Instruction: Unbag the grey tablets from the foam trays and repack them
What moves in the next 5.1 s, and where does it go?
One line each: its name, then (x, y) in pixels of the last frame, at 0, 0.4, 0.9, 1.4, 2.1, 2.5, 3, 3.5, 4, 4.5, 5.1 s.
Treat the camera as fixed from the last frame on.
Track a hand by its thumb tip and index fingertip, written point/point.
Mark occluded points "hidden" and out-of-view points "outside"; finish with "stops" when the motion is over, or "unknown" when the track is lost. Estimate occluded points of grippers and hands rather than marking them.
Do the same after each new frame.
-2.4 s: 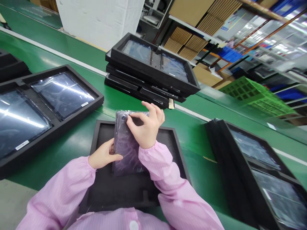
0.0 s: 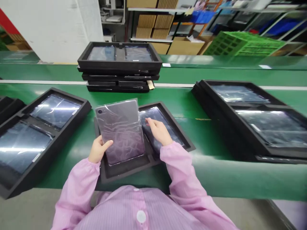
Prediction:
grey tablet in clear film: (121, 132) (127, 134) (130, 134) (128, 133) (121, 130) (118, 128) (189, 115) (191, 118) (198, 121) (172, 135) (169, 137)
grey tablet in clear film: (161, 128) (156, 127) (156, 127) (156, 127) (156, 127) (156, 127) (156, 127) (164, 128) (163, 129) (123, 135) (125, 136)
black foam tray: (146, 144) (146, 144) (146, 144) (146, 144) (146, 144) (146, 144) (146, 144) (146, 144) (146, 144) (146, 144) (146, 135)
left hand: (113, 140)/(112, 136) (116, 149)/(116, 139) (116, 147)/(117, 139) (116, 146)/(117, 137) unknown
right hand: (146, 121)/(143, 122) (139, 125)/(137, 124) (103, 194)/(106, 198) (102, 192)/(105, 196) (101, 166)/(98, 169) (142, 133)/(145, 125) (203, 138)/(199, 136) (206, 136)/(205, 133) (210, 140)/(209, 137) (189, 147)/(187, 142) (198, 142)/(197, 147)

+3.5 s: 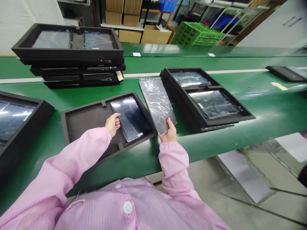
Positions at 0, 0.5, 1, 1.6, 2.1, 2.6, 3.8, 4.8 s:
grey tablet in clear film: (157, 105) (162, 107) (142, 123) (140, 125) (146, 131) (119, 18) (101, 33) (98, 33)
grey tablet in clear film: (130, 118) (128, 120) (93, 133) (96, 133) (85, 142) (31, 12) (56, 34) (48, 32)
black foam tray: (109, 126) (109, 126) (109, 126) (112, 129) (107, 138) (52, 10) (76, 38) (67, 37)
black foam tray: (17, 131) (17, 131) (17, 131) (17, 131) (17, 131) (17, 131) (17, 131) outside
left hand: (121, 114)/(119, 117) (119, 117)/(119, 117) (84, 131)/(84, 127) (78, 151)/(73, 145) (43, 168)/(41, 150) outside (19, 39)/(14, 35) outside
right hand: (167, 118)/(166, 117) (169, 122)/(169, 119) (152, 132)/(152, 127) (161, 125)/(162, 129) (158, 127)/(158, 129) unknown

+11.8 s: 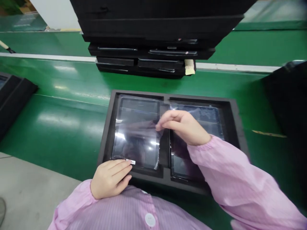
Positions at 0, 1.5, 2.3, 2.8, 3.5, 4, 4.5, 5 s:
grey tablet in clear film: (197, 144) (197, 144) (197, 144) (197, 144) (197, 144) (197, 144) (195, 143) (218, 153)
left hand: (129, 173)/(133, 167) (180, 172)/(187, 166) (189, 179)/(188, 169) (196, 197)/(194, 187) (198, 200)/(200, 194) (193, 196)/(198, 192) (151, 151)/(152, 134) (134, 137)/(116, 117)
right hand: (160, 124)/(160, 124) (224, 170)/(224, 167) (225, 159)/(222, 157) (219, 114)/(212, 115) outside (304, 156)/(300, 137) (222, 160)/(225, 156) (238, 163)/(223, 146)

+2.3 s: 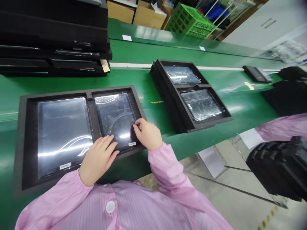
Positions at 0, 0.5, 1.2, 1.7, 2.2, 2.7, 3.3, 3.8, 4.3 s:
grey tablet in clear film: (65, 134) (65, 134) (65, 134) (65, 134) (65, 134) (70, 133) (46, 140) (57, 139) (37, 101)
grey tablet in clear film: (117, 121) (117, 121) (117, 121) (117, 121) (117, 121) (117, 122) (76, 132) (64, 131) (37, 98)
left hand: (116, 149)/(117, 143) (121, 160)/(121, 153) (121, 161)/(123, 156) (117, 160)/(122, 155) (82, 143)/(76, 127) (63, 138)/(37, 126) (42, 131)/(51, 134) (44, 131)/(54, 127) (2, 119)/(14, 104)
right hand: (135, 125)/(135, 124) (125, 97)/(123, 99) (151, 181)/(141, 169) (148, 107)/(147, 99) (134, 126)/(137, 123) (128, 123)/(126, 117) (94, 130)/(95, 119) (79, 129)/(86, 127) (55, 106)/(69, 99)

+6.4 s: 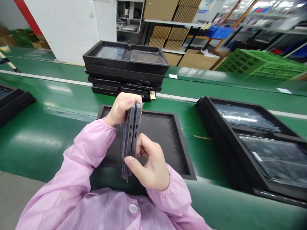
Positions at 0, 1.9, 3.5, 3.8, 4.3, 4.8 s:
grey tablet in clear film: (135, 137) (126, 126) (133, 124) (136, 130) (143, 133) (140, 125)
grey tablet in clear film: (130, 137) (121, 126) (127, 124) (129, 130) (134, 134) (133, 125)
right hand: (125, 156)/(141, 157) (128, 175)/(130, 162) (124, 163)/(138, 160) (126, 155)/(143, 156) (129, 152)/(142, 153) (132, 146)/(136, 145)

